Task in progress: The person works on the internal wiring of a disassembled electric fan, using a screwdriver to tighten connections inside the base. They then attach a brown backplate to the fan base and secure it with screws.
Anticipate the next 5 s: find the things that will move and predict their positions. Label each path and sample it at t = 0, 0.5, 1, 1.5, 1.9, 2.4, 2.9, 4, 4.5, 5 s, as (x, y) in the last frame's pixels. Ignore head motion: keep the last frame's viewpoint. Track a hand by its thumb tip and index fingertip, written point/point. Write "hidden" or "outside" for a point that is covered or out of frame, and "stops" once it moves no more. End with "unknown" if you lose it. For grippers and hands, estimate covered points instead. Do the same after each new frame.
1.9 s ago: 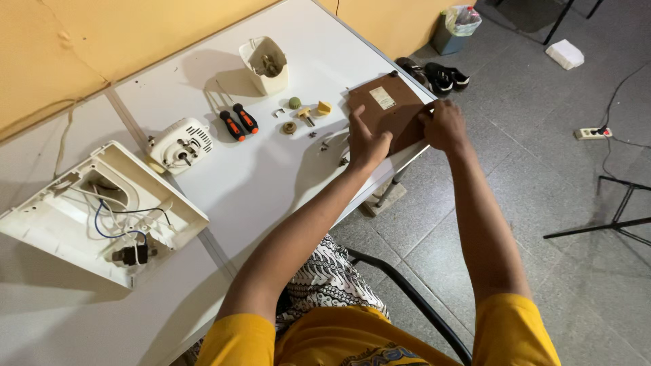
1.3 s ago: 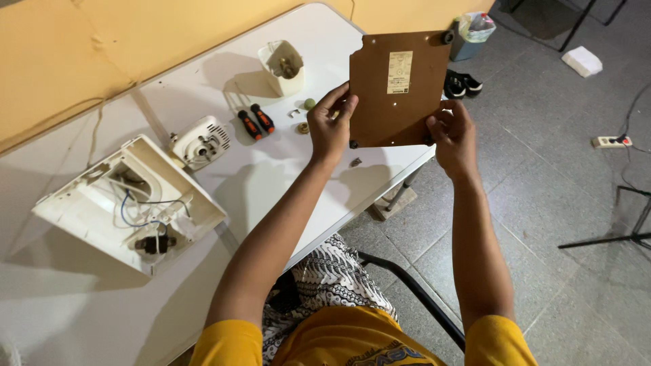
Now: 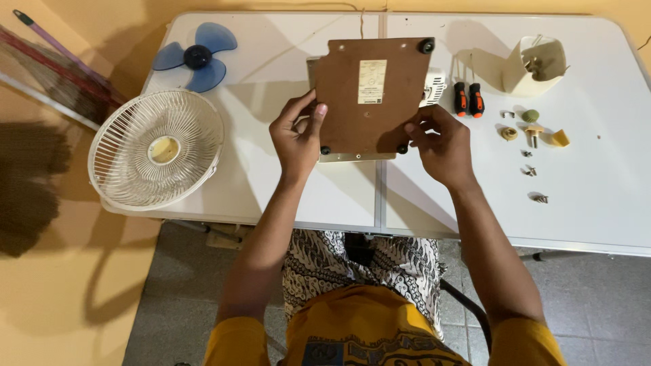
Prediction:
brown backplate with label: (370, 97) (359, 107) (359, 108) (356, 108) (355, 104) (362, 109) (363, 112) (360, 112) (357, 111) (350, 113)
white plastic fan base housing: (364, 106) (364, 106) (364, 106) (364, 106) (364, 106) (361, 108) (361, 112) (359, 111) (355, 111) (348, 112)
left hand: (323, 107)/(316, 90) (317, 118)/(310, 100) (318, 118)/(311, 100) (323, 119)/(308, 104) (324, 115)/(297, 95) (334, 125)/(319, 103) (336, 128)/(315, 104) (338, 119)/(322, 98) (331, 113)/(313, 86) (419, 155)/(430, 149)
right hand: (409, 126)/(413, 119) (396, 131)/(399, 122) (396, 133)/(401, 119) (394, 131)/(399, 115) (391, 131)/(412, 108) (393, 134)/(397, 113) (391, 132)/(402, 108) (383, 104)/(393, 86) (384, 115)/(397, 85) (453, 154)/(456, 140)

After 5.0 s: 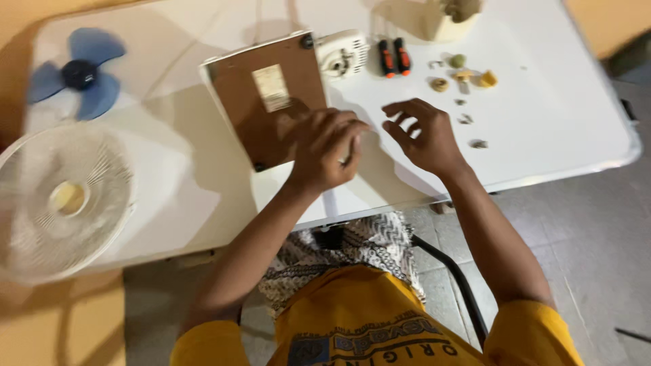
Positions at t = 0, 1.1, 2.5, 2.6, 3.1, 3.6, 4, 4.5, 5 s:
brown backplate with label: (274, 101) (274, 101) (295, 87) (298, 85) (316, 94) stops
white plastic fan base housing: (272, 101) (272, 101) (293, 87) (294, 85) (310, 93) stops
small metal screw: hidden (496, 146) (335, 152) (335, 150) stops
left hand: (354, 136)/(362, 128) (486, 145)/(483, 147) (292, 137)/(260, 111) (297, 134)/(263, 111) (320, 141)/(284, 123) (320, 146)/(282, 127) (317, 148)/(295, 115) stops
right hand: (389, 125)/(388, 110) (497, 152)/(499, 141) (344, 154)/(343, 144) (344, 151)/(344, 143) (349, 150)/(347, 145) (347, 150)/(345, 143) stops

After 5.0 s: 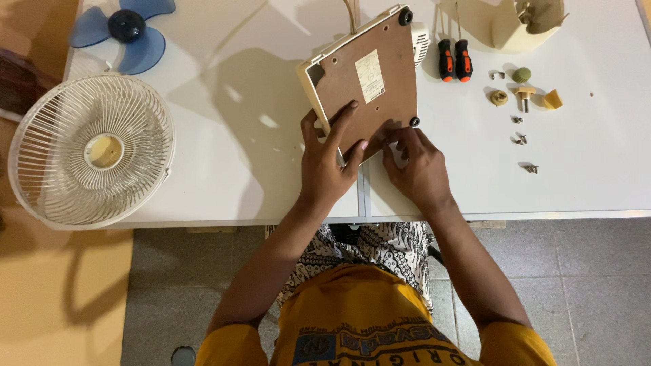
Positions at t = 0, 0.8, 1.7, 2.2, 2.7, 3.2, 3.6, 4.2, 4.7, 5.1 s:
black and orange screwdriver: (445, 54) (445, 54) (442, 52) (473, 130) (451, 176) (448, 175) (442, 179) (452, 171) (454, 166) (456, 166)
left hand: (365, 142)/(352, 105) (359, 140)/(347, 104) (352, 142)/(346, 115) (369, 143)/(346, 103) (367, 141)/(346, 102) (366, 141)/(344, 104) (371, 143)/(347, 103) stops
right hand: (388, 148)/(393, 137) (386, 147)/(391, 140) (440, 59)/(450, 60) (477, 146)/(491, 122) (455, 186)/(461, 175) (451, 185)/(458, 174) (452, 188)/(451, 179) (471, 184)/(480, 180) (471, 180)/(487, 168) (464, 176)/(484, 172)

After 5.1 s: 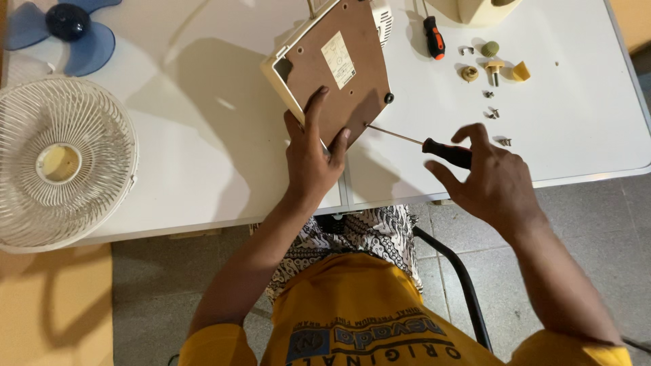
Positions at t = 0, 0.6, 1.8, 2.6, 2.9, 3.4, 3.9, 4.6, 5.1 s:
right hand: (440, 158)/(459, 152) (441, 149)/(443, 148) (444, 150)/(442, 151) (435, 156)/(437, 159) (434, 151)/(437, 134) (435, 152)/(440, 151) (436, 153)/(443, 139) (432, 149)/(442, 137) (433, 136)/(433, 142)

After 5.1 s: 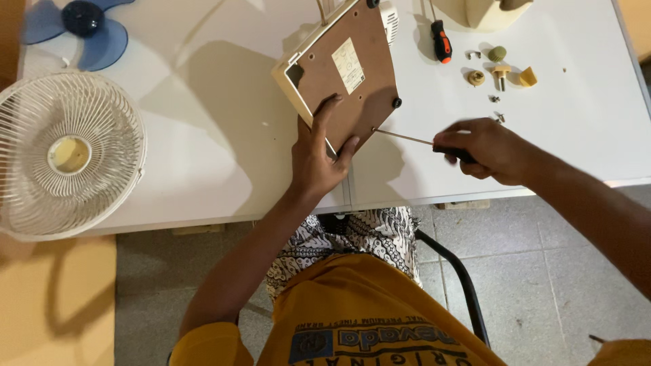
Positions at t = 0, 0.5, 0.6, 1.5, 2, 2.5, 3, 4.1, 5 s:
black and orange screwdriver: (438, 146) (437, 151) (436, 153) (437, 149) (433, 158) (446, 140) (420, 90) (419, 79) (419, 79)
small metal screw: (374, 129) (373, 128) (373, 130) (373, 130) (372, 130) (357, 136) stops
left hand: (354, 138)/(333, 97) (354, 138)/(333, 98) (354, 138)/(334, 98) (352, 140)/(333, 98) (352, 140)/(333, 99) (337, 136)/(317, 91) (331, 142)/(325, 109) (490, 168)/(494, 154) (519, 153)/(516, 148)
right hand: (441, 139)/(440, 145) (439, 158)/(441, 147) (438, 149)/(440, 153) (434, 152)/(442, 149) (438, 143)/(431, 167) (460, 150)/(447, 139) (421, 103)/(429, 82) (529, 143)/(521, 131) (526, 166)/(528, 154)

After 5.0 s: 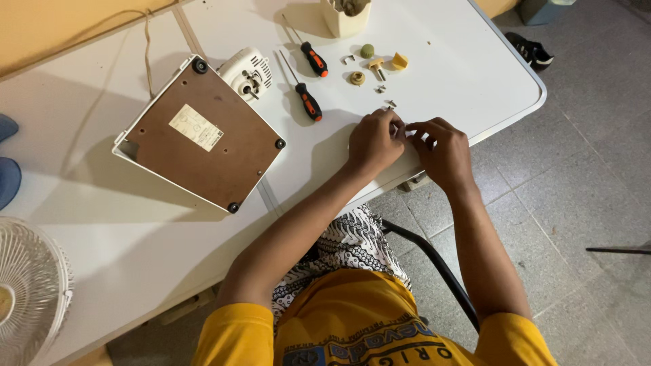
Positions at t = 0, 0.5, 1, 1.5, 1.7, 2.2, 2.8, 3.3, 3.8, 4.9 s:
black and orange screwdriver: (305, 97) (305, 97) (305, 97) (305, 97) (305, 97) (305, 97) (305, 97) (305, 97) (305, 97) (309, 74)
small metal screw: (405, 129) (385, 117) (248, 150) (205, 158) (207, 156) (206, 154) (202, 155) (211, 150) stops
left hand: (402, 130)/(398, 126) (380, 119)/(385, 126) (197, 172)/(127, 173) (208, 174)/(144, 153) (211, 174)/(157, 150) (212, 173)/(159, 150) (215, 173)/(160, 150) (218, 173)/(163, 149) (218, 173)/(164, 150) (218, 174)/(168, 151)
right hand: (413, 138)/(410, 128) (388, 122)/(391, 118) (261, 151)/(256, 140) (222, 154)/(217, 149) (226, 153)/(221, 148) (227, 151)/(219, 146) (223, 156)/(212, 149) (220, 149)/(225, 140) (225, 157)/(222, 146) (295, 92)/(295, 81)

